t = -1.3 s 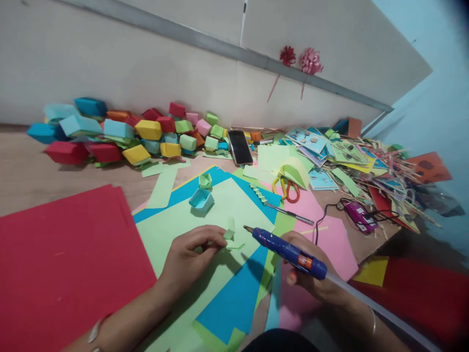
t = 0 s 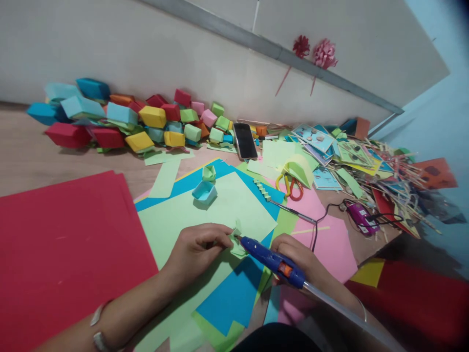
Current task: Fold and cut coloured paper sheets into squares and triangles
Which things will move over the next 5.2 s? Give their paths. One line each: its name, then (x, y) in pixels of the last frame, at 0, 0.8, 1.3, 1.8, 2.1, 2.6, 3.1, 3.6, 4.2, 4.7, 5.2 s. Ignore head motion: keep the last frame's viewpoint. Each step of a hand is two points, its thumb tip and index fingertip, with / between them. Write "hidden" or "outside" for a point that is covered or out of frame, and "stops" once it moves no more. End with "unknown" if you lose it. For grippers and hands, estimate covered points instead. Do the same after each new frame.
folded light green paper strip: (237, 242) (237, 242) (242, 235) (253, 251) (254, 255) (253, 252) (256, 263) (232, 228) (237, 241) (239, 242) (240, 246)
blue hot glue gun: (271, 260) (273, 260) (300, 230) (282, 230) (278, 230) (290, 225) (274, 219) (281, 252) (273, 268) (274, 265) (273, 264)
left hand: (226, 240)/(231, 251) (224, 239)/(230, 246) (231, 241)/(233, 241) (241, 259)/(243, 263) (249, 263)/(250, 263) (245, 254)/(244, 264) (240, 265)/(253, 273) (222, 233)/(223, 239) (234, 243)/(230, 248) (233, 245)/(229, 249) (236, 248)/(233, 251)
right hand: (267, 277)/(275, 268) (269, 279)/(276, 267) (264, 262)/(274, 244) (250, 259)/(259, 249) (250, 260)/(268, 254) (262, 246)/(270, 248) (255, 250)/(261, 249) (269, 255)/(274, 263) (270, 248)/(274, 264) (282, 240)/(282, 254) (283, 241)/(283, 252)

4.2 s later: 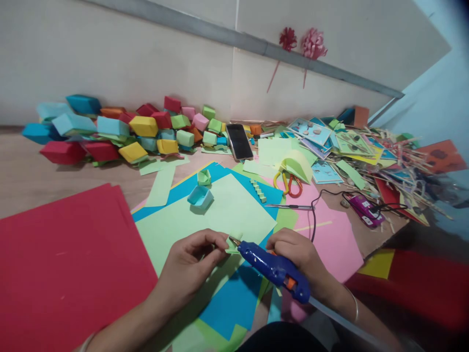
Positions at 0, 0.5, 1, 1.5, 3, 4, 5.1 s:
folded light green paper strip: (232, 244) (235, 246) (236, 249) (237, 252) (246, 254) (234, 241) (219, 232)
blue hot glue gun: (273, 269) (274, 266) (273, 264) (275, 268) (258, 223) (272, 210) (327, 208)
left hand: (229, 247)/(225, 252) (229, 249)/(225, 253) (231, 251)/(229, 255) (230, 253)/(230, 259) (237, 264)/(251, 263) (231, 251)/(229, 248) (230, 243)/(221, 224)
right hand: (267, 249)/(273, 265) (279, 240)/(281, 254) (281, 240)/(282, 251) (282, 242)/(283, 252) (242, 253)/(249, 255) (270, 230)/(277, 229) (314, 205)/(308, 203)

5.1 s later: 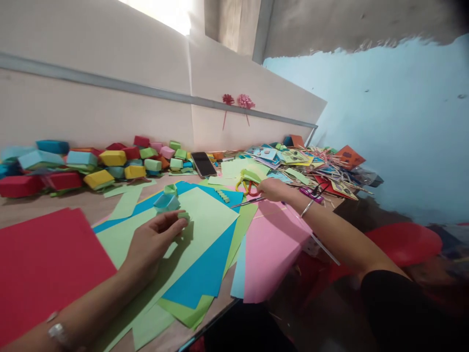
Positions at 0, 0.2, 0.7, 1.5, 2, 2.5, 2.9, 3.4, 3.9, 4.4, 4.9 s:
folded light green paper strip: (183, 217) (183, 219) (177, 215) (179, 211) (180, 215) (182, 215) (179, 215) (177, 215) (181, 216) (186, 224) (187, 200)
black and silver pen: (248, 202) (241, 205) (186, 197) (198, 213) (198, 214) (198, 214) (192, 214) (194, 214) (198, 215) (201, 221) (207, 211)
left hand: (192, 219)/(186, 215) (192, 221)/(187, 220) (186, 213)/(181, 216) (185, 214)/(177, 215) (187, 217)/(182, 217) (186, 217)/(183, 217) (188, 215)/(185, 215) (186, 213)/(180, 218) (184, 216)/(182, 218) (191, 222)/(188, 227) (190, 209)/(190, 211)
right hand: (267, 195)/(265, 196) (256, 201)/(253, 204) (194, 197)/(193, 204) (192, 215)/(179, 212) (194, 217)/(178, 215) (193, 218)/(179, 215) (193, 217)/(178, 214) (194, 213)/(177, 216) (184, 219)/(183, 220) (188, 225)/(196, 228) (192, 195)/(198, 203)

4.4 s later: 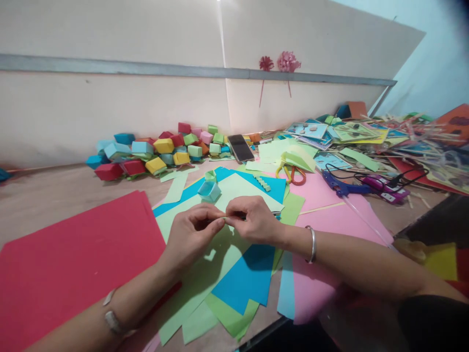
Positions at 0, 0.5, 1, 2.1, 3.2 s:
folded light green paper strip: (225, 218) (224, 193) (205, 202) (220, 207) (219, 205)
black and silver pen: (240, 215) (246, 207) (245, 204) (236, 206) (253, 204)
left hand: (230, 218)/(227, 222) (227, 203)/(228, 202) (208, 204)/(207, 204) (227, 211)/(225, 213) (222, 207)/(219, 211)
right hand: (227, 219)/(235, 224) (229, 189)/(236, 197) (227, 188)/(235, 198) (228, 201)/(227, 207) (226, 206)/(216, 200)

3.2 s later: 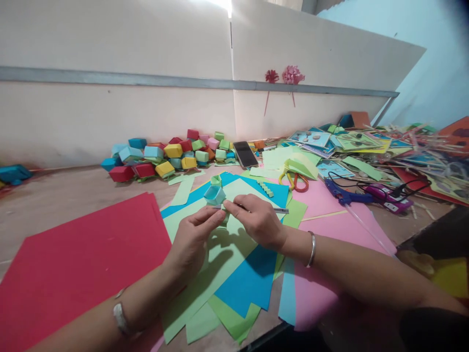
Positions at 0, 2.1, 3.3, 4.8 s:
folded light green paper strip: (224, 208) (233, 203) (224, 211) (217, 212)
blue hot glue gun: (343, 195) (343, 195) (343, 195) (258, 157)
black and silver pen: (256, 208) (257, 217) (303, 199) (303, 199)
left hand: (227, 210)/(225, 215) (235, 212)/(217, 205) (233, 215)/(225, 205) (222, 214)/(219, 208)
right hand: (231, 210)/(221, 204) (234, 194)/(242, 198) (295, 171)/(293, 172) (254, 172)/(263, 178)

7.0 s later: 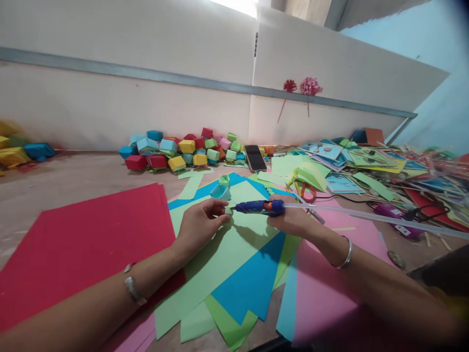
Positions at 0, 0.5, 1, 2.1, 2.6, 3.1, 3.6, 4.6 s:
folded light green paper strip: (228, 210) (228, 210) (229, 209) (217, 198) (217, 199) (220, 202) (225, 202) (227, 205)
blue hot glue gun: (259, 207) (258, 209) (259, 209) (343, 197) (352, 204) stops
small green folded paper box: (224, 181) (224, 181) (224, 181) (224, 181) (224, 181) (226, 179) (240, 199) (233, 204)
left hand: (233, 214)/(229, 206) (232, 215)/(229, 207) (233, 213)/(228, 205) (225, 201)/(216, 194) (223, 203)/(217, 195) (224, 205)/(223, 197) (224, 208)/(226, 197) (222, 211)/(227, 200)
right hand: (273, 220)/(273, 213) (274, 221)/(275, 215) (274, 218)/(274, 214) (349, 201)/(338, 198) (258, 175)/(249, 176) (228, 181)/(228, 183) (237, 211)/(232, 212) (232, 215)/(228, 218)

